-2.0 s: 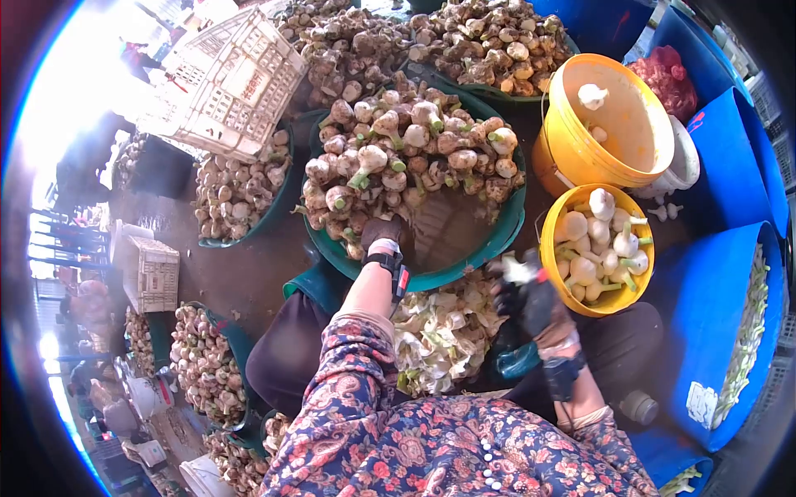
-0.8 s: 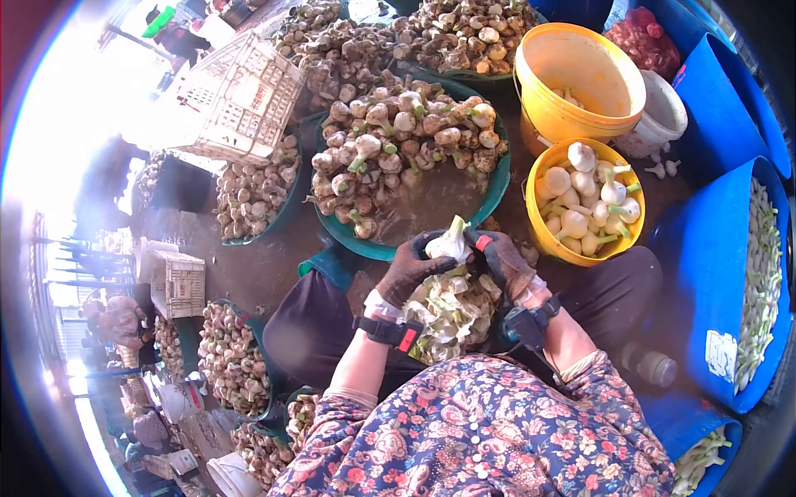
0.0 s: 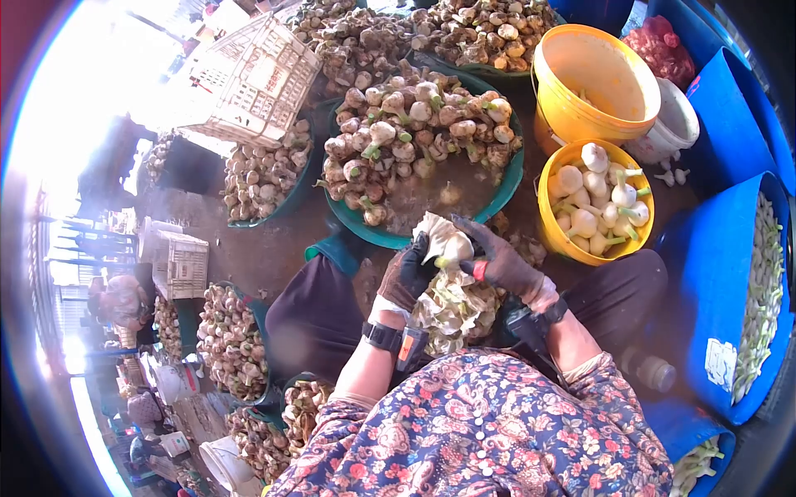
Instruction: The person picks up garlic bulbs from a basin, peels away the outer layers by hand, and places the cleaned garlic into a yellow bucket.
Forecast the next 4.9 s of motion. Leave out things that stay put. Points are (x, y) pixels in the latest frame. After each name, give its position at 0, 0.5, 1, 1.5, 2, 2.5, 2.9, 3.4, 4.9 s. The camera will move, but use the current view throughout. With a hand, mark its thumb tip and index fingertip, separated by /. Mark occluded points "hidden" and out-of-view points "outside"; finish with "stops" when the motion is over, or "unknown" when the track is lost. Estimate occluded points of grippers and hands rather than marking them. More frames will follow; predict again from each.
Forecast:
large garlic bulb: (450, 244) (488, 225) (507, 215) hidden hidden hidden hidden hidden hidden
small garlic bulb with thin stem: (449, 194) (449, 194) (449, 194) (471, 217) (469, 222) (466, 234) (471, 236) (474, 248) (464, 260)
left hand: (429, 240)/(438, 233) (403, 263)/(410, 255) (447, 213)/(426, 187) (475, 220)/(476, 213) (449, 226)/(443, 213) (452, 237)/(445, 220) (441, 233)/(440, 216) (456, 246)/(454, 238) (445, 257)/(448, 247)
right hand: (461, 266)/(452, 226) (506, 210)/(487, 223) (527, 199)/(501, 203) (483, 212)/(482, 220) (470, 233)/(467, 232) (467, 244)/(469, 242) (489, 233)/(467, 240) (475, 241)/(468, 246) (465, 264)/(458, 270)

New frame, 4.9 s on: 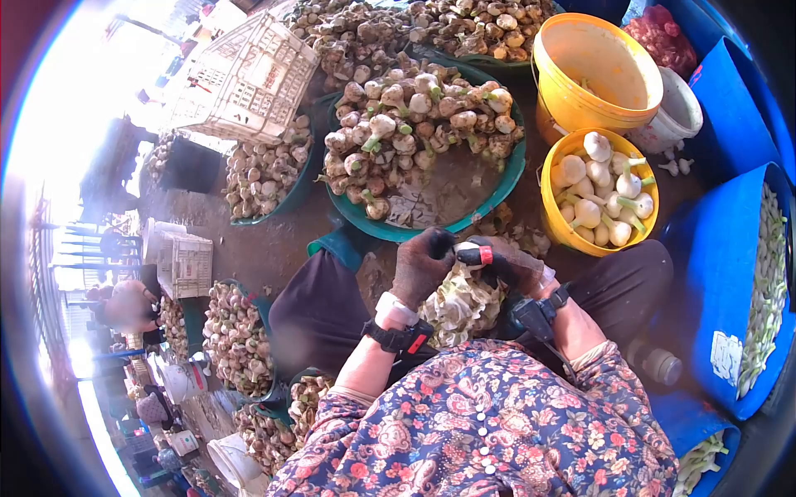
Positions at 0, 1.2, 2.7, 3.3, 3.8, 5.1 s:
small garlic bulb with thin stem: (466, 252) (462, 247) (486, 219) (464, 251) (476, 227) (600, 32)
left hand: (447, 249)/(450, 239) (430, 239)/(433, 229) (468, 312)/(470, 298) (442, 237)/(452, 237) (467, 245)/(462, 238) (391, 207)/(371, 209)
right hand: (468, 256)/(460, 262) (478, 257)/(453, 254) (501, 208)/(478, 219) (468, 239)/(458, 242) (489, 215)/(459, 226) (555, 152)/(518, 157)

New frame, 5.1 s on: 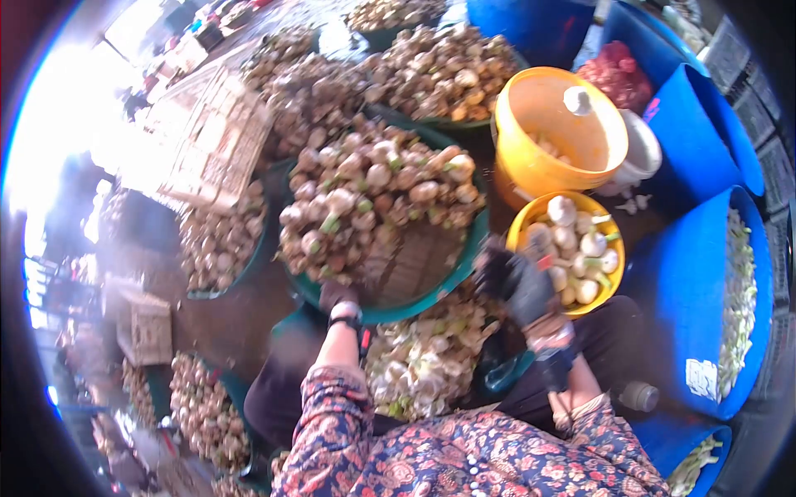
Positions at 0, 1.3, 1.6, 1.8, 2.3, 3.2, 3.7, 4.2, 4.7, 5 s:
garlic bulb with green stem: hidden (438, 331) (435, 333) (429, 328) (460, 303) (443, 312) (479, 281) (593, 226) stops
small garlic bulb with green stem: hidden hidden hidden hidden hidden hidden hidden (435, 293) (436, 334) (437, 335)
left hand: (352, 282)/(332, 284) (444, 344)/(425, 309) (416, 333)/(422, 323) (412, 332)/(414, 321) (427, 402)/(423, 386) (430, 320)/(427, 309) (404, 329)/(394, 316) (429, 302)/(424, 290) (455, 348)/(439, 312) (453, 348)/(439, 313)
right hand: (529, 239)/(491, 247) (445, 311)/(441, 330) (442, 353)/(430, 320) (445, 343)/(425, 328) (480, 279)/(472, 288) (449, 318)/(459, 311) (509, 273)/(495, 274) (459, 283)/(447, 297) (441, 323)/(453, 325) (447, 323)/(450, 330)

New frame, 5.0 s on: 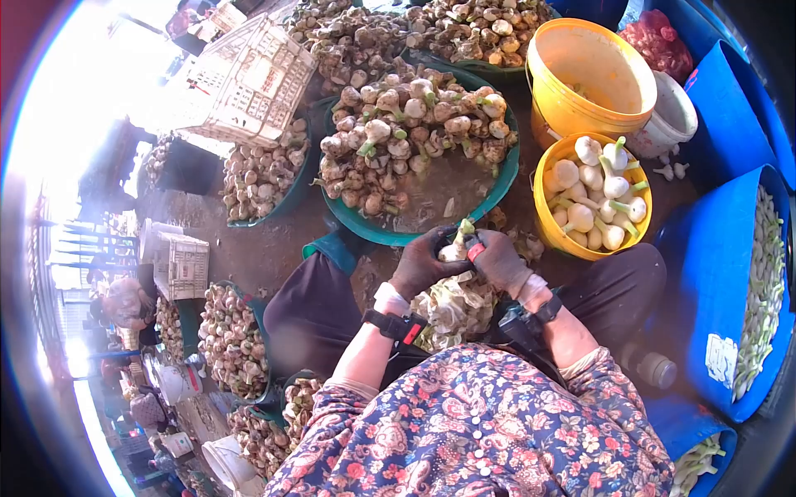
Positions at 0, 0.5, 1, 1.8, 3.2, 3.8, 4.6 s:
small garlic bulb with green stem: (455, 248) (451, 245) (440, 241) (457, 240) (489, 226) (480, 226) hidden
left hand: (468, 261)/(459, 227) (452, 243)/(439, 215) (424, 234)/(432, 227) (466, 250)/(454, 226) (445, 325)/(446, 306) (452, 304)/(448, 286) (458, 230)/(464, 218)
right hand: (465, 237)/(469, 247) (464, 230)/(464, 239) (458, 255)/(440, 231) (470, 222)/(468, 237) (508, 200)/(498, 213) (502, 203)/(495, 214) (482, 217)/(467, 235)

